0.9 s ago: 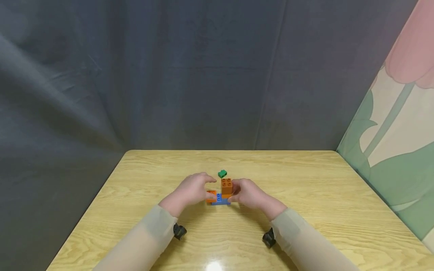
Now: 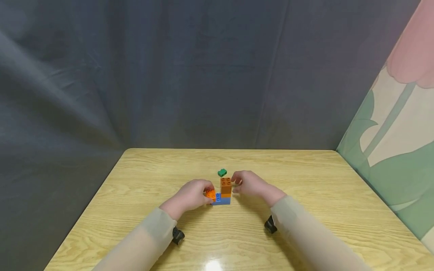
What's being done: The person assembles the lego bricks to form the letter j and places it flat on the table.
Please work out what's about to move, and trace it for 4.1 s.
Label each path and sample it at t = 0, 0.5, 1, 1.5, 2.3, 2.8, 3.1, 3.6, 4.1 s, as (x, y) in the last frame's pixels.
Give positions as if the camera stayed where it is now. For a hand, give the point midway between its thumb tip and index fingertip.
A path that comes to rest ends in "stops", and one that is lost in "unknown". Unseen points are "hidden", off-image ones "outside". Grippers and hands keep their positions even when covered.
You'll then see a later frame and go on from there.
right hand: (237, 187) (232, 174) (233, 173) (233, 174) (233, 175) stops

